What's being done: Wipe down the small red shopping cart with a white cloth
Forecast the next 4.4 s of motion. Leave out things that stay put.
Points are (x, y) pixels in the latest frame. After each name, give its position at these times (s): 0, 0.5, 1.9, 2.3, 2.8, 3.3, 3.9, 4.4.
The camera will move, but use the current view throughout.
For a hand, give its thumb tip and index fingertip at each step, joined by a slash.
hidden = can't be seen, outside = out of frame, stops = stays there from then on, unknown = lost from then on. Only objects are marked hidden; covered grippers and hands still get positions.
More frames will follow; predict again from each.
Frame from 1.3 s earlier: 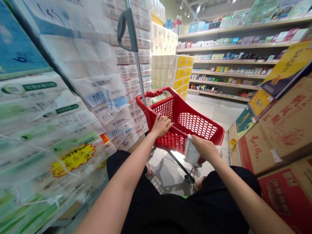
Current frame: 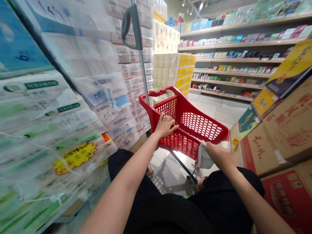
white cloth: (207, 155) (205, 158) (198, 144) (187, 139) (168, 126) (166, 126) (171, 146) (170, 142)
left hand: (178, 126)/(175, 126) (177, 126)/(173, 125) (179, 124)/(178, 122) (198, 137)/(199, 133) (176, 129)/(181, 126) (169, 134)/(172, 130) (169, 133)/(169, 133) (172, 144)/(176, 136)
right hand: (205, 147)/(208, 148) (204, 151)/(207, 153) (180, 141)/(173, 134) (212, 134)/(206, 129) (203, 134)/(199, 130) (192, 140)/(192, 140) stops

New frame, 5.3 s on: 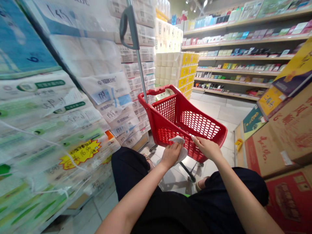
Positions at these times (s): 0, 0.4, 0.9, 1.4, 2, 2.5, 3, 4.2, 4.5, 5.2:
white cloth: (179, 148) (179, 143) (179, 147) (181, 140) (167, 141) (169, 139) (170, 142) (175, 141) (175, 143) (178, 141)
left hand: (179, 149)/(182, 141) (179, 147)/(182, 138) (181, 151)/(184, 141) (183, 146)/(185, 138) (163, 143)/(167, 133) (167, 139)/(167, 129) (168, 143)/(170, 134) (174, 145)/(176, 134) (175, 149)/(178, 137) (181, 149)/(182, 136)

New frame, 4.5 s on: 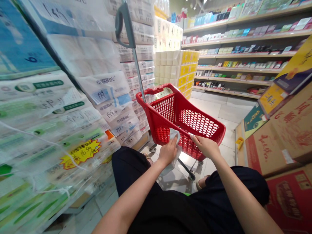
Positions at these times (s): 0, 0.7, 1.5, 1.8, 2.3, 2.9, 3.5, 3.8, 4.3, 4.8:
white cloth: (175, 142) (178, 140) (181, 143) (180, 146) (180, 144) (176, 144) (174, 152) (173, 145) (173, 140) (173, 155)
left hand: (175, 148)/(178, 136) (181, 148)/(182, 135) (179, 153)/(185, 141) (182, 149)/(185, 139) (178, 152)/(184, 141) (174, 151)/(179, 141) (176, 150)/(180, 139) (171, 152)/(176, 140) (173, 146)/(176, 134) (173, 154)/(176, 140)

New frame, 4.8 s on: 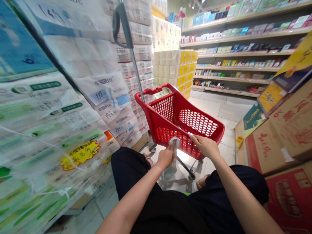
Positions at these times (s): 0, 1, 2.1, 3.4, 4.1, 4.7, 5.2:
white cloth: (173, 155) (169, 140) (163, 144) (165, 145) (166, 145) (164, 136) (171, 151)
left hand: (172, 154)/(175, 140) (168, 147)/(171, 135) (165, 143)/(167, 131) (164, 149)/(165, 135) (165, 147)/(165, 133) (163, 140)/(164, 128) (173, 145)/(168, 132)

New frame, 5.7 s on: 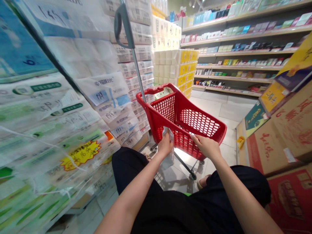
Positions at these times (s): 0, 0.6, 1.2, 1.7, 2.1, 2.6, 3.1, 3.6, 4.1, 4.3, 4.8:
white cloth: (169, 146) (172, 149) (174, 152) (174, 145) (178, 153) (178, 150) (181, 134) (188, 125) (179, 134) (175, 131) (158, 119)
left hand: (172, 140)/(168, 129) (175, 145)/(172, 133) (176, 147)/(172, 134) (178, 147)/(176, 135) (179, 151)/(177, 136) (182, 151)/(181, 136) (182, 144)/(188, 134) (185, 118)/(192, 113) (191, 137)/(191, 134) (180, 130)/(181, 128) (162, 116)/(159, 112)

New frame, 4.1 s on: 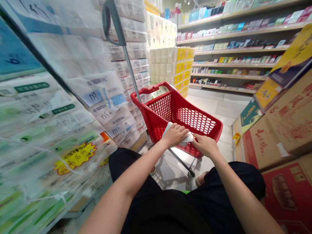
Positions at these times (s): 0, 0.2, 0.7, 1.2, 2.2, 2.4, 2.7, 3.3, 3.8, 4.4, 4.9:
white cloth: (176, 133) (172, 130) (155, 119) (176, 141) (174, 137) (179, 140) (201, 154) (180, 141) (203, 156) (212, 146) (201, 153)
left hand: (188, 135)/(188, 132) (177, 129)/(178, 126) (159, 115)/(156, 111) (198, 141)/(195, 134) (174, 124)/(173, 124) (174, 124)/(174, 125) (174, 124)/(174, 125) (175, 124)/(173, 125) (174, 124)/(173, 126) (177, 126)/(173, 126) (178, 128)/(175, 127)
right hand: (191, 137)/(192, 139) (190, 138)/(192, 138) (188, 138)/(190, 134) (196, 133)/(194, 124) (176, 128)/(179, 129) (184, 134)/(186, 133) (208, 149)/(206, 143) (183, 134)/(186, 134) (214, 149)/(207, 142) (216, 135)/(211, 132) (209, 143)/(203, 138)

